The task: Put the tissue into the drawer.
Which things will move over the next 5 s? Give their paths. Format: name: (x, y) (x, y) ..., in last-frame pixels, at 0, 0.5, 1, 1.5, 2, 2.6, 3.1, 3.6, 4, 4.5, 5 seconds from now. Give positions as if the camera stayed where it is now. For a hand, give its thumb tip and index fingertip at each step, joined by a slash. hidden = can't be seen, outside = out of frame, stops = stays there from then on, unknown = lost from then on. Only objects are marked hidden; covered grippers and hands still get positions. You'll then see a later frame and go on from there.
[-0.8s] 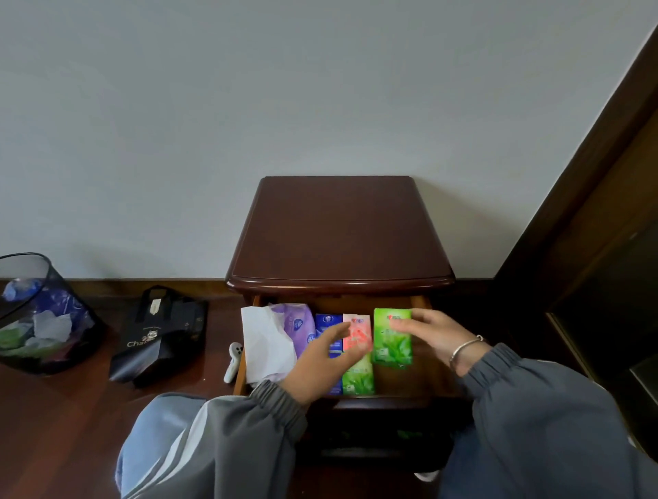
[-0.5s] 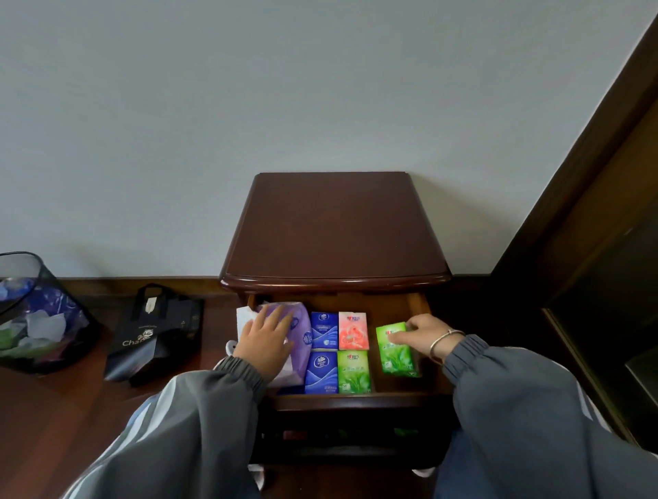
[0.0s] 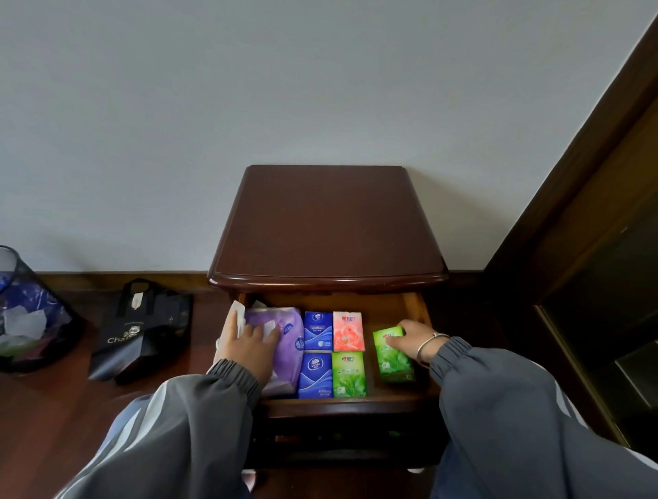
green tissue packet: (393, 354) (381, 372) (387, 388) (387, 388) (387, 388) (387, 388) (387, 388) (387, 388) (387, 388) (405, 375) (414, 372)
green tissue packet: (349, 374) (349, 374) (349, 374) (349, 374) (349, 374) (349, 374) (349, 374) (349, 374) (349, 374) (369, 373) (380, 372)
blue tissue packet: (316, 374) (316, 374) (316, 374) (316, 374) (316, 374) (316, 374) (316, 374) (316, 374) (316, 374) (340, 377) (348, 376)
blue tissue packet: (318, 330) (318, 330) (318, 330) (318, 330) (318, 330) (318, 330) (318, 330) (318, 330) (318, 330) (336, 329) (345, 329)
pink tissue packet: (349, 331) (349, 331) (349, 331) (349, 331) (349, 331) (349, 331) (349, 331) (349, 331) (349, 331) (369, 331) (378, 329)
white tissue sheet: (236, 321) (229, 343) (231, 345) (250, 357) (280, 336) (278, 345) (280, 346) (274, 344) (276, 338) stops
left hand: (267, 345)/(279, 317) (293, 348)/(295, 320) (289, 340)/(291, 310) (229, 352)/(217, 343) (292, 344)/(295, 344) (286, 372)/(292, 353) (291, 366)/(293, 331) (295, 355)/(298, 324) (328, 340)/(320, 333) (333, 338)/(338, 348) (345, 340)/(352, 350)
right hand: (384, 336)/(398, 328) (375, 359)/(379, 338) (371, 358)/(372, 326) (376, 374)/(370, 350) (334, 346)/(334, 339) (288, 354)/(281, 322) (298, 365)/(300, 314) (311, 346)/(311, 306) (380, 336)/(389, 315) (393, 327)/(398, 335) (424, 314)/(425, 297)

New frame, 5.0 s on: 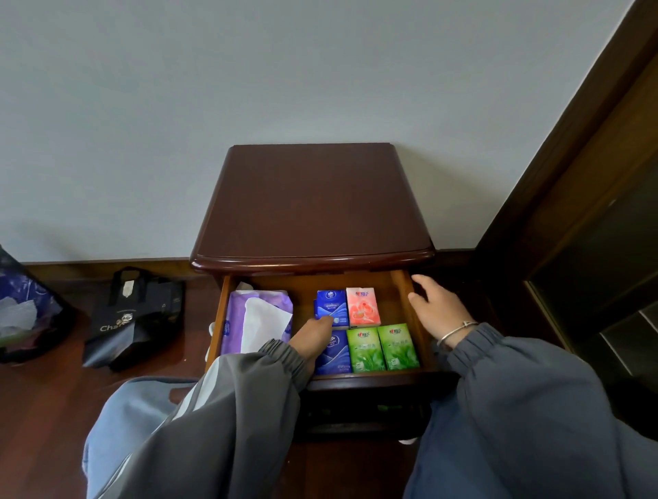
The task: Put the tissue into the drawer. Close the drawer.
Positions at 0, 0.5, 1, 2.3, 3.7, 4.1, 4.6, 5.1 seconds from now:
green tissue packet: (398, 347) (403, 346) (402, 347) (402, 347) (380, 283) hidden hidden hidden
green tissue packet: (365, 349) (371, 348) (370, 349) (370, 349) (358, 283) hidden hidden hidden
blue tissue packet: (333, 353) (338, 352) (337, 351) (337, 351) (332, 285) hidden hidden hidden
blue tissue packet: (331, 308) (343, 307) (364, 307) (362, 307) hidden hidden hidden hidden
pink tissue packet: (362, 307) (373, 303) (394, 304) (392, 305) hidden hidden hidden hidden
white tissue sheet: (263, 323) (263, 323) (263, 323) (262, 309) (268, 287) hidden hidden hidden
dark wooden drawer: (317, 332) (317, 332) (317, 332) (317, 332) (314, 290) (319, 281) stops
dark wooden drawer: (347, 417) (347, 417) (347, 417) (347, 417) (347, 417) (347, 417) (347, 417) (317, 359)
left hand: (331, 319)/(339, 329) (336, 303)/(347, 318) (347, 288)/(358, 304) (288, 312)/(277, 295) (267, 331)/(256, 257) (262, 289)/(253, 251) (284, 355)/(278, 300) (260, 468)/(283, 373)
right hand: (409, 291)/(411, 274) (405, 275)/(408, 295) (413, 273)/(397, 304) (408, 280)/(403, 298) (362, 321)/(375, 236) (360, 279)/(381, 238) (351, 335)/(364, 276) (374, 463)/(347, 372)

